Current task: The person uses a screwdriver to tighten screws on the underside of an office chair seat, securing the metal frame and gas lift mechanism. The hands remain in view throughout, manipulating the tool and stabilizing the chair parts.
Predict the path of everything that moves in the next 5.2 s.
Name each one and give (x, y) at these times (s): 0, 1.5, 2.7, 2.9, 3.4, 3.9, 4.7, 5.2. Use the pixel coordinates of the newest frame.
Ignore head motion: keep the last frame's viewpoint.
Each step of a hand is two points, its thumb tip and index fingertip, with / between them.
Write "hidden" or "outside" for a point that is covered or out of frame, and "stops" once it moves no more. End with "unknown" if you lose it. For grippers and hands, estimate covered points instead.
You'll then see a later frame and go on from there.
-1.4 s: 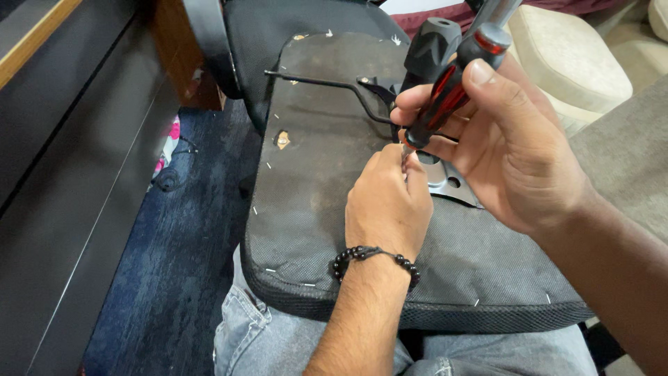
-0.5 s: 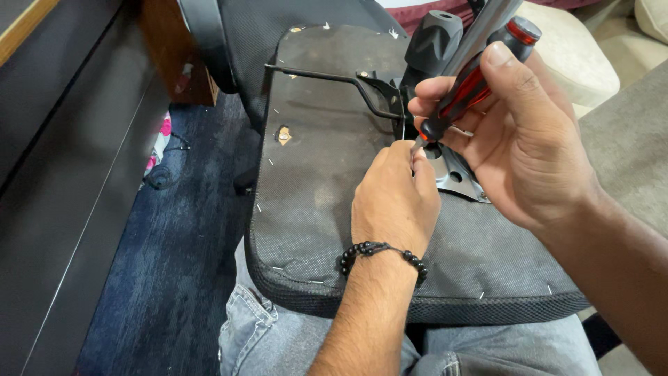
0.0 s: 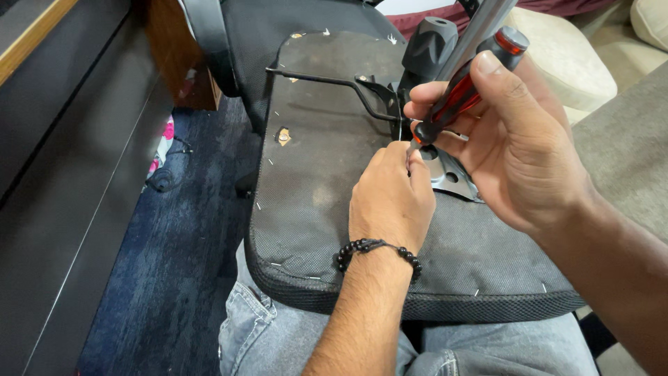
red and black screwdriver: (453, 100) (462, 108) (456, 122) (449, 123) (450, 129) (445, 130) (444, 132) (450, 128)
right hand: (495, 64)/(456, 57) (404, 116)/(417, 123) (420, 143)/(428, 130) (415, 147)/(420, 136) (459, 94)/(427, 124) (453, 92)/(423, 119) (451, 98)/(427, 101) (465, 87)/(439, 97)

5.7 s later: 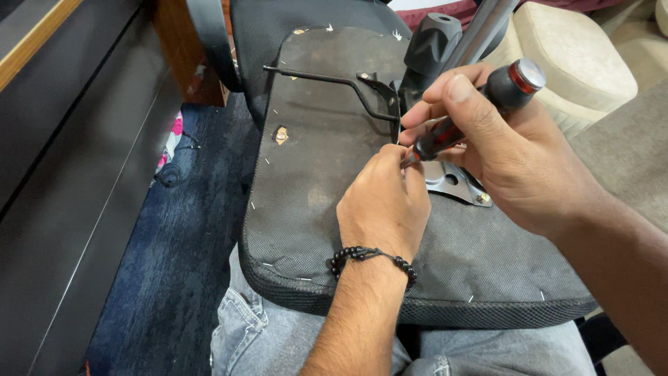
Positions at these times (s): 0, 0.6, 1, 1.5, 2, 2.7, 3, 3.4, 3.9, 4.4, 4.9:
red and black screwdriver: (447, 132) (456, 121) (444, 100) (431, 98) (462, 109) (441, 98) (433, 99) (459, 120) (442, 98) (434, 100) (426, 97)
right hand: (464, 89)/(435, 98) (473, 69)/(443, 100) (482, 79)/(458, 59) (486, 61)/(459, 46) (501, 44)/(491, 26) (484, 44)/(449, 48) (473, 61)/(436, 46) (477, 49)/(491, 54) (516, 33)/(454, 55) (482, 19)/(463, 57) (482, 29)/(431, 50)

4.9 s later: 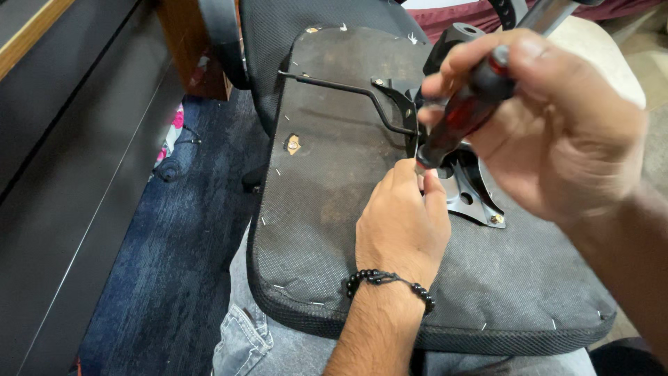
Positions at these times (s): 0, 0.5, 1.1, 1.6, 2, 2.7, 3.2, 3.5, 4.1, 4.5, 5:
red and black screwdriver: (459, 117) (477, 125) (466, 123) (464, 121) (490, 123) (452, 119) (489, 143) (454, 137) (482, 138) (478, 141) (473, 116)
left hand: (432, 174)/(420, 172) (434, 177)/(423, 175) (431, 176)/(421, 175) (431, 177)/(421, 173) (437, 179)/(428, 174) (429, 174)/(420, 175) (437, 183)/(426, 179) (430, 179)/(420, 184) (433, 190)/(424, 184) (433, 186)/(422, 182) (436, 185)/(421, 171)
right hand: (531, 49)/(468, 66) (556, 36)/(488, 87) (524, 64)/(505, 89) (499, 68)/(473, 65) (563, 21)/(521, 81) (491, 58)/(481, 49) (542, 68)/(485, 97) (497, 93)/(453, 97) (490, 86)/(482, 88) (513, 119)/(478, 104) (524, 72)/(475, 109)

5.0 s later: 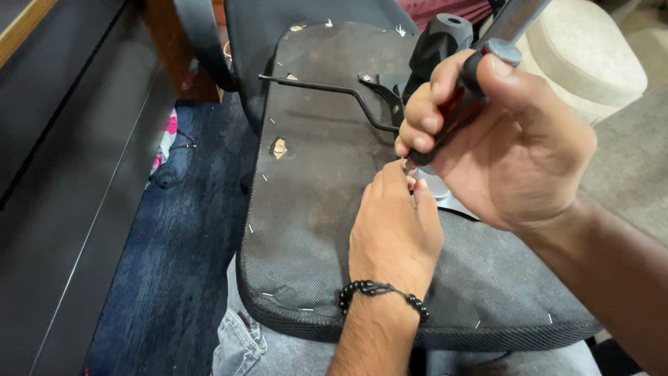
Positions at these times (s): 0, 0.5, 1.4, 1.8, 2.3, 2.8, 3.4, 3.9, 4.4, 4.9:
red and black screwdriver: (451, 115) (458, 118) (460, 129) (435, 125) (440, 125) (464, 108) (482, 113) (457, 117) (491, 130) (496, 99)
left hand: (424, 183)/(408, 169) (426, 185)/(408, 174) (419, 191)/(402, 170) (403, 180)/(399, 176) (419, 174)/(386, 185) (376, 47)/(408, 53) (504, 119)/(466, 95) (499, 121)/(423, 101) (368, 33)/(429, 47) (473, 82)/(467, 108)
right hand: (501, 67)/(453, 107) (548, 37)/(468, 133) (514, 44)/(481, 101) (496, 43)/(462, 71) (473, 56)/(456, 49) (535, 45)/(478, 71) outside/(490, 6) (516, 32)/(458, 18) (507, 74)/(458, 27) outside/(487, 4)

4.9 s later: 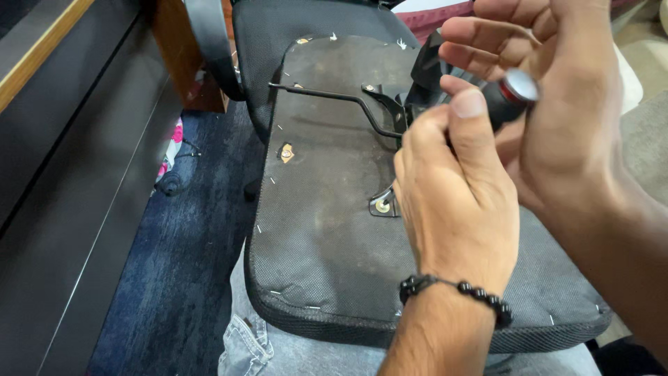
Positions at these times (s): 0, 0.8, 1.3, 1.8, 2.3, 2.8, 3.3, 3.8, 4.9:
red and black screwdriver: (495, 109) (535, 108) (495, 130) (411, 107) (470, 116) (496, 165) (471, 136) (465, 138) (478, 126)
left hand: (473, 93)/(467, 117) (489, 9)/(467, 37) (573, 121)/(498, 108) (458, 74)/(413, 82) (425, 192)/(423, 135) (406, 209)/(406, 187) (398, 206)/(398, 198) (401, 202)/(398, 194) (406, 198)/(395, 194)
right hand: outside/(485, 21) (550, 47)/(465, 70) outside/(493, 20) (451, 145)/(408, 105) (469, 141)/(453, 105) (457, 194)/(431, 165) (407, 176)/(400, 166) (407, 183)/(407, 184) (427, 169)/(434, 161)

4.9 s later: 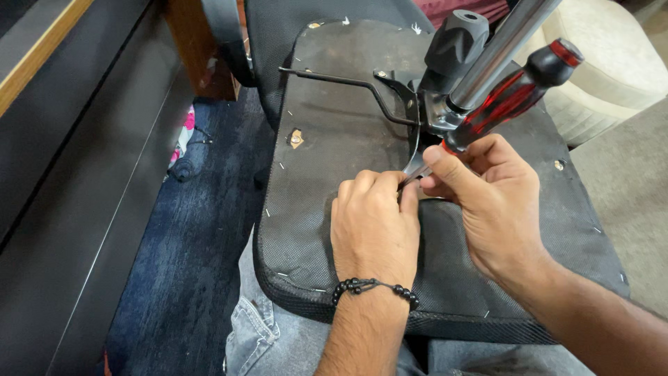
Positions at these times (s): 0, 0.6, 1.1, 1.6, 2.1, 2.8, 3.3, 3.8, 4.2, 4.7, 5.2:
red and black screwdriver: (491, 113) (469, 120) (480, 127) (473, 109) (472, 110) (501, 133) (488, 112) (497, 144) (487, 115) (478, 119) (484, 126)
left hand: (415, 186)/(404, 182) (412, 182)/(403, 181) (412, 186)/(403, 181) (412, 182)/(403, 183) (417, 182)/(399, 188) (426, 182)/(409, 178) (421, 175)/(413, 173) (434, 180)/(411, 164) (428, 172)/(416, 169) (433, 173)/(413, 168) (427, 169)/(424, 158)
right hand: (437, 156)/(445, 149) (428, 167)/(434, 154) (428, 169)/(428, 154) (446, 149)/(470, 115) (469, 129)/(487, 102) (623, 57)/(541, 120) (582, 17)/(514, 85) (603, 50)/(553, 100) (581, 53)/(516, 87) (580, 66)/(530, 84) (595, 16)/(516, 114)

